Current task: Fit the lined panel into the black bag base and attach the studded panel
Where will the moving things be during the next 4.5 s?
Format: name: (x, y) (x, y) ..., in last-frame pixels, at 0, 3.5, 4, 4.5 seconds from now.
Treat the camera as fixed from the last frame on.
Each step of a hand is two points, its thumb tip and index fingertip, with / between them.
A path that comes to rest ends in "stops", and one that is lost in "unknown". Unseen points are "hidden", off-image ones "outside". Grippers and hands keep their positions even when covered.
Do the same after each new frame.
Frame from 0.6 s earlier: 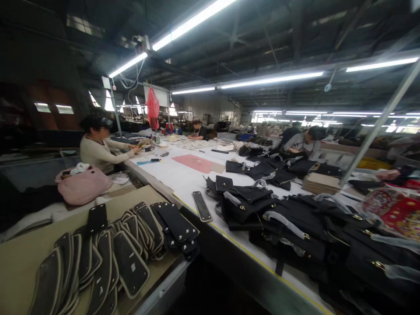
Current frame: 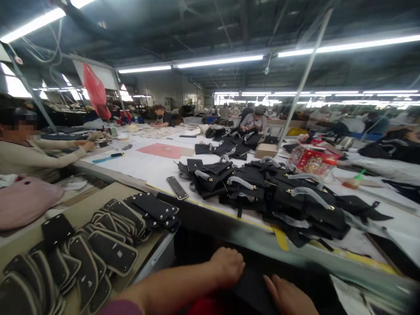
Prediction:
black bag with studded base: (251, 296) (267, 290) (270, 285) (214, 242)
left hand: (245, 263)/(239, 264) outside/(312, 294) outside/(302, 266) (198, 218)/(185, 201)

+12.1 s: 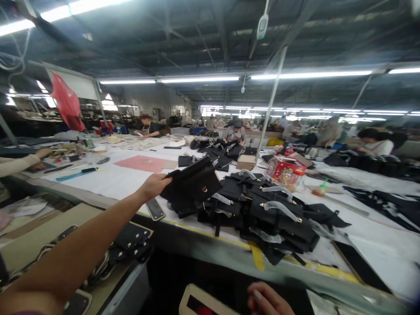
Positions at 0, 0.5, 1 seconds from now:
black bag with open base: (195, 182) (221, 301) outside
left hand: (172, 178)/(170, 186) (166, 287)/(176, 276) outside

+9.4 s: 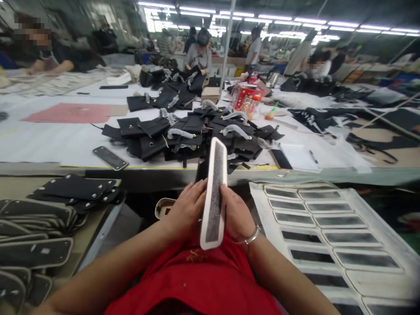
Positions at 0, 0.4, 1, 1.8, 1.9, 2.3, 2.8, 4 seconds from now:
black bag with open base: (176, 211) (185, 220) (185, 220) (185, 220) (185, 220) (188, 220) (186, 216) (203, 224)
white-edged lined panel: (215, 192) (183, 188) (185, 187) (195, 192) (197, 194) (183, 212) (186, 214) (200, 213)
left hand: (206, 215)/(211, 192) (170, 187)/(177, 179) (162, 195)/(179, 186) (171, 195)/(182, 184) (164, 193)/(172, 179) (167, 210)/(164, 196) (183, 221)/(185, 213) (192, 222)/(200, 218)
right hand: (233, 183)/(218, 190) (199, 226)/(204, 174) (200, 217)/(202, 175) (210, 209)/(211, 178) (209, 210)/(208, 181) (202, 220)/(189, 205) (195, 228)/(184, 206) (218, 213)/(212, 220)

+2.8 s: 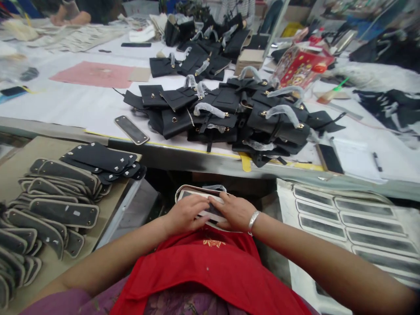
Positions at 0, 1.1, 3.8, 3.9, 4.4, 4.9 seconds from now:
black bag with open base: (207, 207) (222, 216) (225, 215) (223, 214) (224, 214) (215, 210)
white-edged lined panel: (209, 207) (223, 208) (219, 209) (218, 209) (220, 209) (214, 208)
left hand: (206, 217)/(208, 207) (214, 218)/(223, 213) (184, 183)/(191, 194) (183, 184)/(189, 193) (183, 186)/(187, 200) (180, 195)/(176, 200)
right hand: (216, 224)/(207, 198) (241, 209)/(232, 215) unknown

